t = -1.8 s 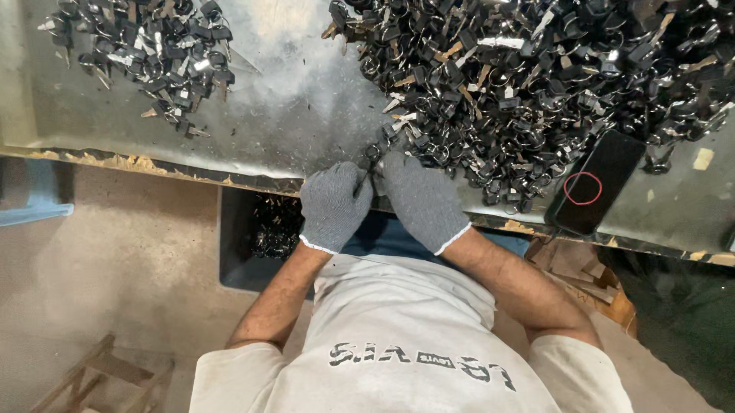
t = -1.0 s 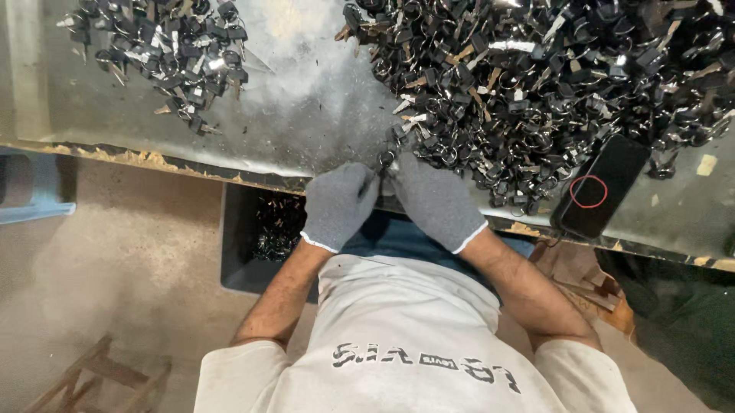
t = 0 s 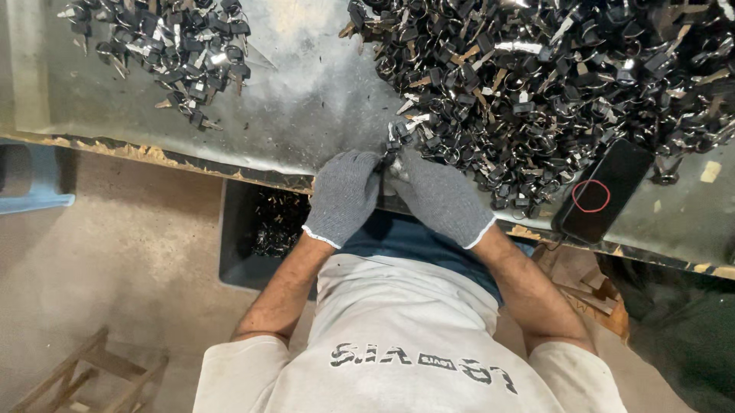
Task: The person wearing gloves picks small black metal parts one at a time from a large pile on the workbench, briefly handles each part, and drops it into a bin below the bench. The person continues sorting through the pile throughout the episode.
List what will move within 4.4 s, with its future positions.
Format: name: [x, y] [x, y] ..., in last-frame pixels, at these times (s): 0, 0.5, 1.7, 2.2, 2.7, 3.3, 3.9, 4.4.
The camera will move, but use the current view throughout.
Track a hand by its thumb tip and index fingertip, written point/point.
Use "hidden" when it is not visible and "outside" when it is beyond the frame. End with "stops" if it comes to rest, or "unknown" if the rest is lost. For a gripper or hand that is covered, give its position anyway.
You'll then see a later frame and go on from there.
black-headed key with ring: [386, 162] [386, 162] [385, 167] [392, 183] [391, 191] [392, 185] hidden hidden
black-headed key with ring: hidden hidden [393, 157] [393, 157] [393, 157] [393, 157] [393, 172] hidden
left hand: [375, 176]/[376, 161] [377, 172]/[382, 158] [381, 177]/[372, 179] [386, 194]/[375, 195] [386, 201]/[377, 199] [385, 193]/[375, 193] [388, 186]/[377, 191] [401, 149]/[415, 127]
right hand: [389, 186]/[398, 163] [399, 180]/[402, 172] [397, 171]/[411, 149] [404, 197]/[414, 191] [406, 199]/[413, 192] [408, 192]/[414, 185] [415, 182]/[413, 145] [402, 193]/[415, 174]

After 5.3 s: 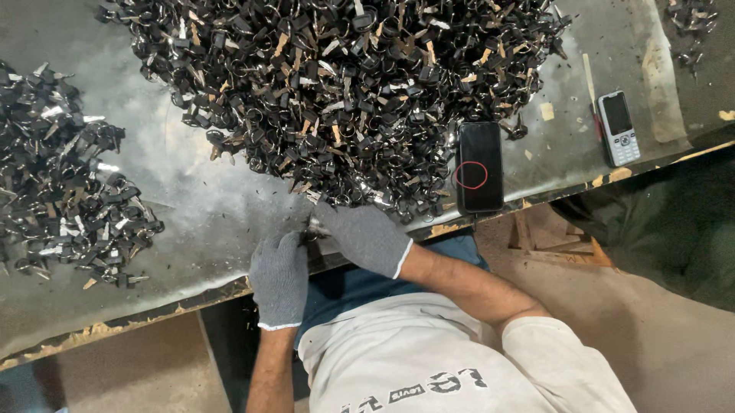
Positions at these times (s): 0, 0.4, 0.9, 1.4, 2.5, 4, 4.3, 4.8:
black-headed key with ring: hidden hidden hidden hidden [308, 212] [320, 230] hidden hidden
left hand: [298, 246]/[298, 236] [300, 250]/[298, 242] [302, 247]/[298, 241] [305, 245]/[299, 231] [305, 251]/[307, 223] [321, 248]/[313, 253] [314, 247]/[305, 252] [314, 245]/[310, 248]
right hand: [325, 232]/[316, 208] [328, 243]/[321, 229] [317, 254]/[319, 239] [320, 248]/[326, 233] [325, 241]/[326, 228] [332, 241]/[342, 222] [328, 245]/[334, 224] [350, 268]/[344, 245]

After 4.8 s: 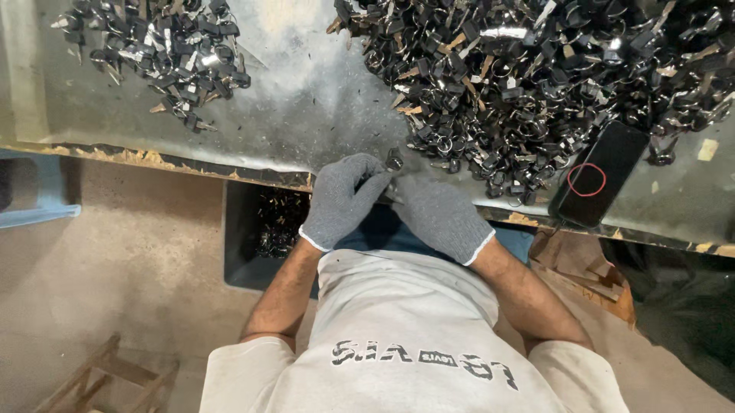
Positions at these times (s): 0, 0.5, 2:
black-headed key with ring: [394, 161] [375, 145] hidden
left hand: [385, 174]/[377, 174] [375, 174]/[369, 166] [380, 160]/[386, 131]
right hand: [399, 210]/[403, 185] [387, 182]/[399, 164] [394, 204]/[405, 166]

